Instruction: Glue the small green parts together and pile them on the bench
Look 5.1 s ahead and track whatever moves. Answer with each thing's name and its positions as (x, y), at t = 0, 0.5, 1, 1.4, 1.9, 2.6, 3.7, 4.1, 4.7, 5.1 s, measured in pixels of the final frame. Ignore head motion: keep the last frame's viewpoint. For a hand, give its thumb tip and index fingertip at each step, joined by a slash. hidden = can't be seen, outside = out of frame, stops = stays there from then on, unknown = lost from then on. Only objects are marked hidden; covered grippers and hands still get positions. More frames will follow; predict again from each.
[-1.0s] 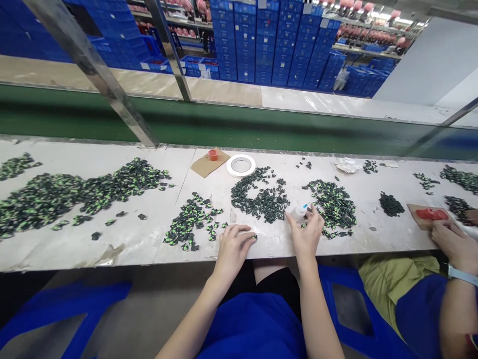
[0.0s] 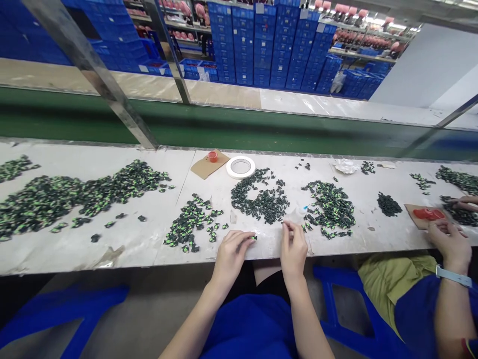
clear glue bottle with blue tip: (299, 214) (299, 214) (299, 214) (299, 214) (299, 214) (291, 221) (279, 230) (279, 231) (280, 231) (285, 229)
small green and black part: (255, 237) (255, 239) (259, 242) (262, 245) hidden hidden hidden hidden hidden hidden
small dark plastic piece: (284, 223) (259, 238) (261, 241) (265, 244) hidden hidden hidden hidden hidden hidden
left hand: (250, 239)/(256, 237) (252, 240)/(258, 239) (258, 245)/(261, 240) (260, 248)/(264, 242) (233, 230)/(235, 222) (248, 235)/(252, 237) stops
right hand: (284, 227)/(278, 224) (261, 241)/(258, 238) (264, 246)/(262, 238) (265, 249)/(267, 243) (309, 234)/(308, 233) (282, 229)/(290, 225) (278, 225)/(276, 230) (278, 225)/(276, 230) (280, 225)/(278, 231) (287, 223)/(284, 229)

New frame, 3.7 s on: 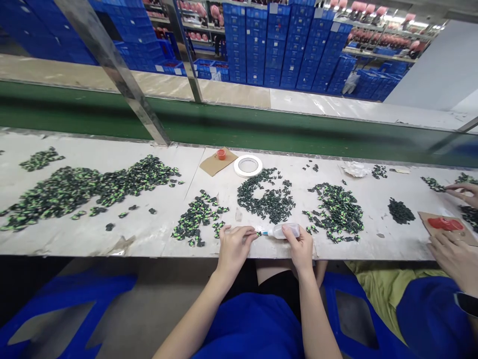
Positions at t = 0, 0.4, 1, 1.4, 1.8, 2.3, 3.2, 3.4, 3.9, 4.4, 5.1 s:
clear glue bottle with blue tip: (284, 231) (284, 232) (285, 232) (290, 230) (275, 227) (253, 220) stops
small green and black part: (258, 233) (258, 234) (259, 233) (259, 234) (250, 234) (230, 230) (255, 242) (260, 238) (273, 230) (273, 235) (270, 234)
small dark plastic piece: hidden hidden hidden hidden hidden hidden (285, 220) (293, 227) (275, 228) (275, 232) (273, 234)
left hand: (256, 232)/(256, 234) (255, 233)/(256, 234) (254, 234)/(255, 234) (254, 234)/(255, 234) (245, 233)/(249, 235) (226, 233)/(229, 230) (253, 242)/(254, 238) (258, 241)/(259, 237) (267, 234)/(275, 229) (269, 235)/(277, 230) (266, 237)/(269, 224)
right hand: (284, 226)/(281, 231) (283, 227)/(280, 231) (285, 226)/(283, 233) (292, 225)/(289, 230) (265, 232)/(277, 222) (265, 218)/(265, 216) (290, 220)/(281, 216) (295, 227)/(288, 226) (278, 232)/(271, 228) (277, 234)/(271, 231) (275, 239)/(280, 220)

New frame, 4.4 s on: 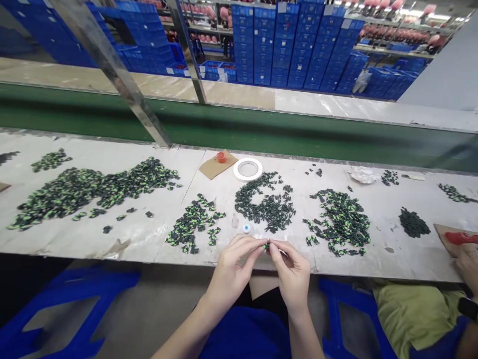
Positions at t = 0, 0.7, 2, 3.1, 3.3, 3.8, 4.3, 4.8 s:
clear glue bottle with blue tip: (247, 228) (247, 228) (247, 228) (268, 232) (286, 233) (275, 237) stops
small green and black part: (267, 247) (263, 246) (261, 255) hidden hidden hidden hidden hidden
small dark plastic piece: (269, 244) (266, 246) (264, 256) hidden hidden hidden hidden hidden
small green and black part: hidden hidden hidden (229, 228) (250, 235) stops
left hand: (261, 247)/(271, 242) (259, 249)/(264, 234) (258, 257)/(254, 238) (225, 230)/(233, 231) (243, 236)/(250, 235) (245, 236)/(249, 231) stops
right hand: (271, 247)/(265, 243) (269, 252)/(274, 232) (267, 257)/(263, 257) (262, 239)/(269, 231) (285, 239)/(286, 233) (275, 236)/(278, 243) stops

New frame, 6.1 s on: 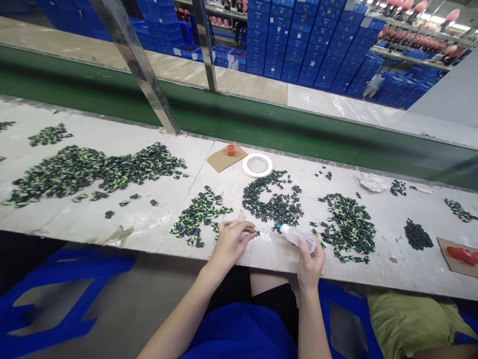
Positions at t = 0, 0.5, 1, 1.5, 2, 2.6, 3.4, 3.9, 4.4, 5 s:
clear glue bottle with blue tip: (297, 236) (314, 222) stops
small green and black part: (257, 233) (256, 234) (260, 237) (271, 239) (272, 241) (273, 243) (277, 250) (276, 249) (277, 249) (281, 253)
small dark plastic piece: hidden hidden hidden (277, 236) (275, 239) (276, 244) (280, 250) (279, 248) (279, 249) (283, 254)
left hand: (252, 235)/(254, 231) (254, 235)/(257, 235) (257, 236)/(260, 236) (267, 240)/(271, 237) (270, 242)/(274, 241) (269, 244)/(276, 242) (273, 251)/(281, 251) (273, 252)/(281, 249) (272, 251)/(277, 249) (276, 257)/(280, 247)
right hand: (299, 238)/(298, 242) (303, 223)/(322, 217) (292, 230)/(291, 230) (278, 240)/(273, 239) (276, 243)/(273, 246) (277, 249)/(273, 249) (282, 254)/(275, 250) (282, 253)/(274, 253) (281, 256)/(276, 252) (289, 258)/(285, 258)

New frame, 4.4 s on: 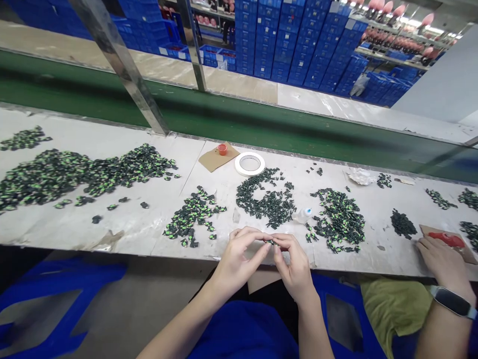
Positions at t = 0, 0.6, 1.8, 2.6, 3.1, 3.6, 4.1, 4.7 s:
clear glue bottle with blue tip: (302, 215) (302, 215) (282, 236) (278, 231) (279, 231) (279, 231) (280, 230) (298, 225)
left hand: (267, 244)/(272, 243) (271, 250)/(274, 240) (248, 230)/(252, 227) stops
right hand: (276, 248)/(270, 245) (284, 250)/(280, 250) (281, 235)/(282, 236) (281, 227)/(286, 241) (281, 227)/(287, 242) (281, 227)/(286, 242) (283, 227)/(288, 241) (290, 233)/(300, 232)

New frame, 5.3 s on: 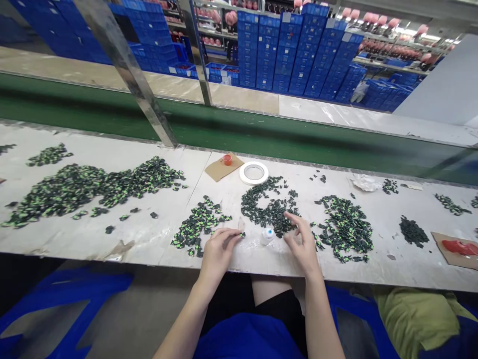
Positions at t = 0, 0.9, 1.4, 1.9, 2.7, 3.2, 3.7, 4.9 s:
clear glue bottle with blue tip: (267, 235) (267, 235) (267, 235) (267, 235) (267, 235) (267, 235) (267, 235) (295, 238)
small green and black part: (243, 234) (266, 209) (276, 212) (284, 223) (289, 236) hidden hidden hidden
small dark plastic piece: hidden (268, 208) (277, 211) (286, 223) (294, 239) hidden hidden hidden
left hand: (239, 235)/(243, 234) (263, 212)/(267, 208) (274, 216)/(278, 210) (281, 229)/(289, 223) (284, 240)/(291, 230) (270, 230)/(266, 206) (221, 218)/(225, 216) (255, 246)/(259, 243)
right hand: (275, 233)/(278, 215) (268, 208)/(269, 210) (279, 213)/(280, 215) (287, 230)/(288, 229) (294, 243)/(301, 243) (303, 233)/(307, 226) (270, 243)/(279, 226) (300, 236)/(295, 239)

